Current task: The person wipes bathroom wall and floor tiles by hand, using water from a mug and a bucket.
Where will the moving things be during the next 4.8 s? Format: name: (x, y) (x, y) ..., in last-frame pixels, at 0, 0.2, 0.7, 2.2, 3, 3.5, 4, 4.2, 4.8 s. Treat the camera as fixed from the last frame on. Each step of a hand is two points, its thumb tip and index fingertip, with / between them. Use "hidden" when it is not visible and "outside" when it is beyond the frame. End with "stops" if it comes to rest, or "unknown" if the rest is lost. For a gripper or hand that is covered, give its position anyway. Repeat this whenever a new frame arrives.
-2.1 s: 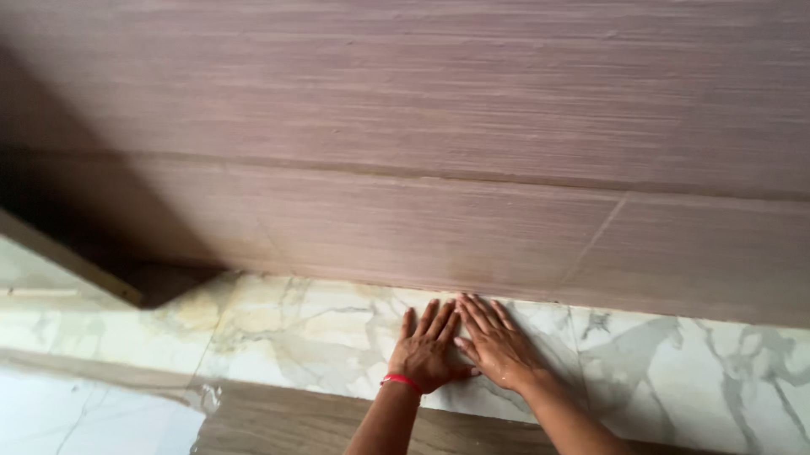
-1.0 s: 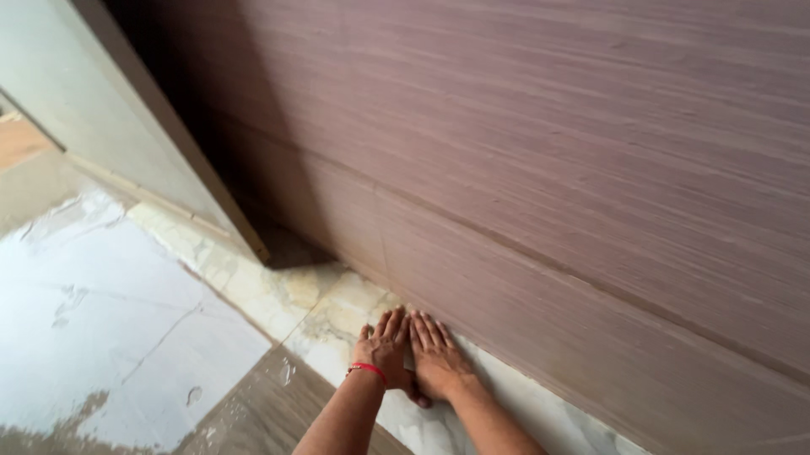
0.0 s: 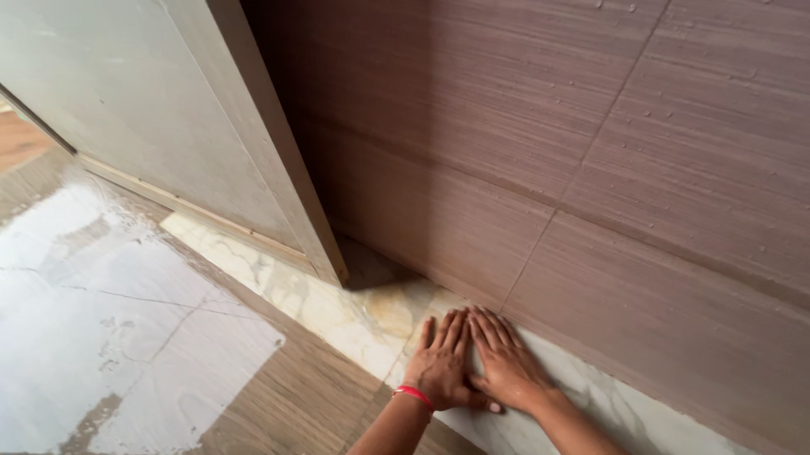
left hand: (497, 414)/(467, 316) (488, 391)/(454, 299) (442, 349)/(417, 296) (384, 345)/(375, 302) (386, 342)/(400, 311) (400, 337)/(411, 313) (421, 330)/(436, 304) (427, 310)/(437, 291) (446, 316)/(460, 296)
right hand: (471, 376)/(473, 315) (454, 355)/(458, 304) (442, 348)/(439, 295) (382, 353)/(380, 305) (393, 394)/(394, 351) (379, 373)/(382, 321) (420, 348)/(423, 302) (415, 359)/(417, 313) (435, 360)/(445, 316)

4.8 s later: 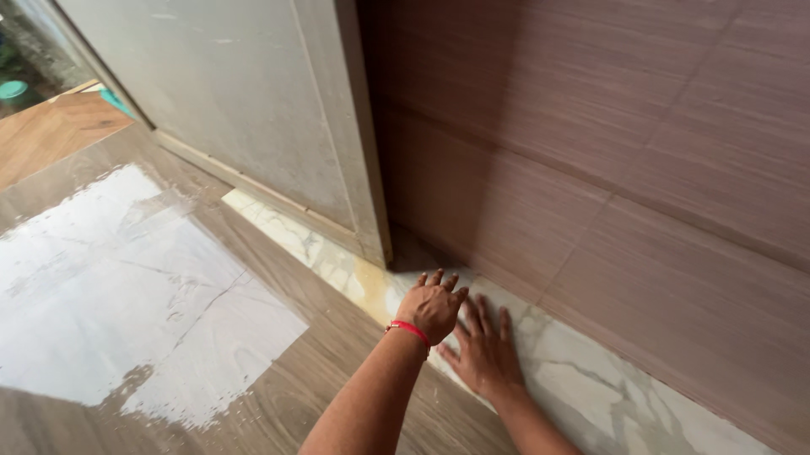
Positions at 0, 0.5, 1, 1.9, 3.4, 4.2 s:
left hand: (451, 304)/(467, 286) (495, 318)/(509, 304) (520, 343)/(538, 335) (600, 405)/(625, 395) outside outside
right hand: (438, 346)/(450, 305) (511, 351)/(527, 311) (528, 383)/(558, 350) (565, 432)/(599, 400) outside outside

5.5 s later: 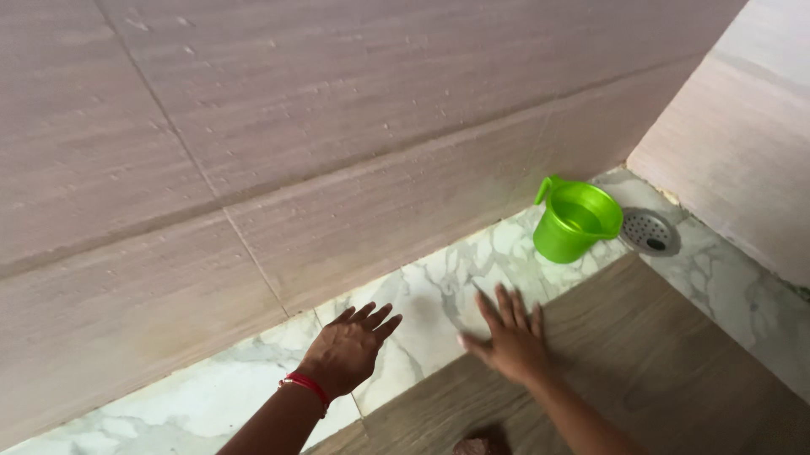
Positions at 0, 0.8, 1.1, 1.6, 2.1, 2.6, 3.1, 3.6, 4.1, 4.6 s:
left hand: (372, 342)/(397, 319) (383, 328)/(412, 306) (391, 321)/(415, 299) (395, 323)/(421, 301) (404, 328)/(431, 305) (422, 320)/(449, 301) (447, 323)/(477, 306) (439, 327)/(470, 307) (455, 327)/(477, 305) (497, 314)/(513, 289)
right hand: (467, 341)/(487, 293) (498, 291)/(531, 257) (504, 297)/(529, 257) (487, 298)/(501, 251) (450, 354)/(472, 301) (467, 353)/(492, 302) (476, 339)/(503, 297) (489, 306)/(514, 268) (525, 294)/(564, 263) (575, 249)/(607, 230)

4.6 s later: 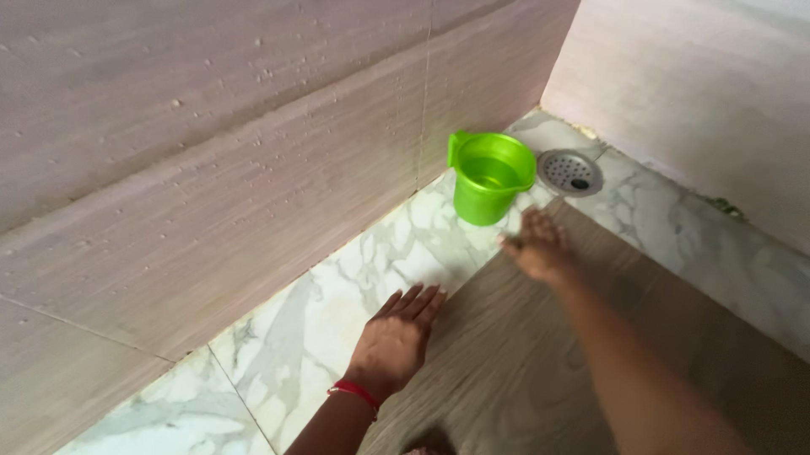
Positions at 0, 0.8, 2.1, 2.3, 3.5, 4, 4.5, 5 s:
left hand: (427, 325)/(440, 293) (456, 318)/(465, 283) (468, 335)/(478, 302) (469, 337)/(472, 312) outside outside outside outside
right hand: (502, 231)/(531, 205) (495, 251)/(525, 222) (542, 319)/(591, 298) (508, 341)/(543, 313) outside outside outside outside

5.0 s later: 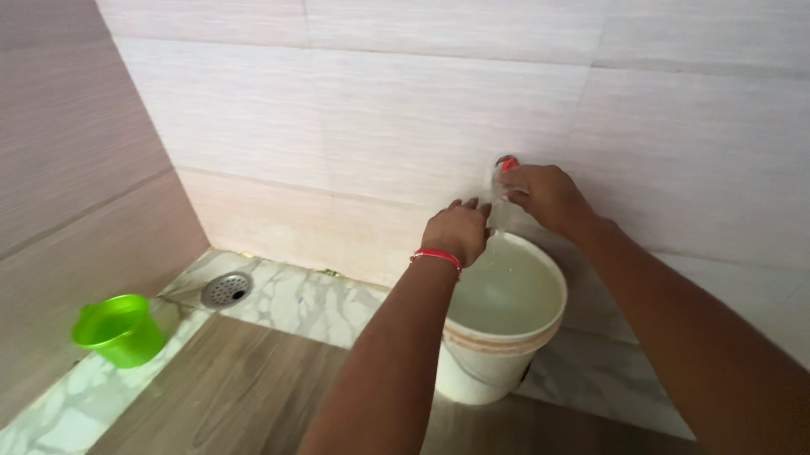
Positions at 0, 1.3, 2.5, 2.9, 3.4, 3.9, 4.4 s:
left hand: (488, 229)/(486, 208) (512, 158)/(509, 159) (499, 156)/(500, 155) (501, 157)/(497, 158) (500, 163)/(498, 162) (439, 235)/(437, 224) (424, 252)/(428, 237)
right hand: (508, 196)/(502, 181) (517, 161)/(511, 155) (508, 155)/(514, 157) (508, 158)/(513, 161) (512, 157)/(514, 161) (455, 239)/(463, 233) (433, 278)/(439, 278)

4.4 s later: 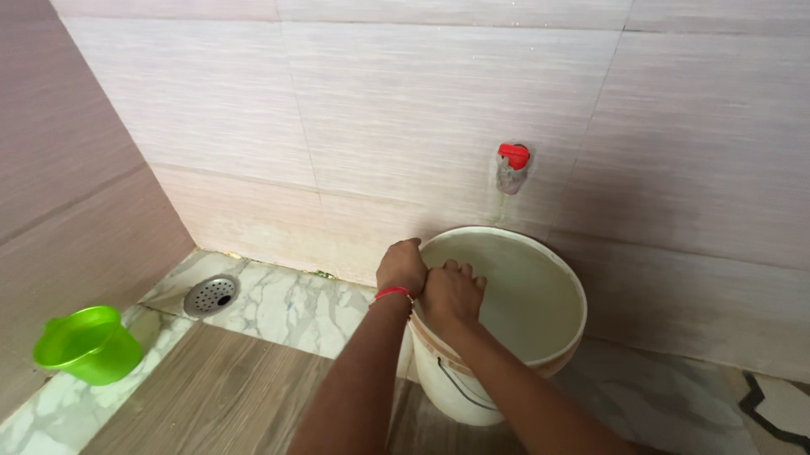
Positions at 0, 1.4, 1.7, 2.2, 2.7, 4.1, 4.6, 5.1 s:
white plastic bucket: (494, 324) (477, 321) (438, 324) (344, 325) (271, 312) (235, 291) (241, 290) (241, 290)
left hand: (415, 259)/(419, 240) (404, 283)/(402, 255) (364, 291)/(363, 265) (272, 299)/(273, 272) (201, 299)/(198, 276) (165, 272)/(162, 254) (138, 286)/(144, 284) (93, 351)/(76, 330)
right hand: (425, 289)/(432, 288) (409, 314)/(405, 310) (370, 322)/(366, 315) (271, 329)/(270, 321) (189, 325)/(191, 323) (145, 299)/(151, 297) (123, 298)/(118, 282) (118, 360)/(109, 332)

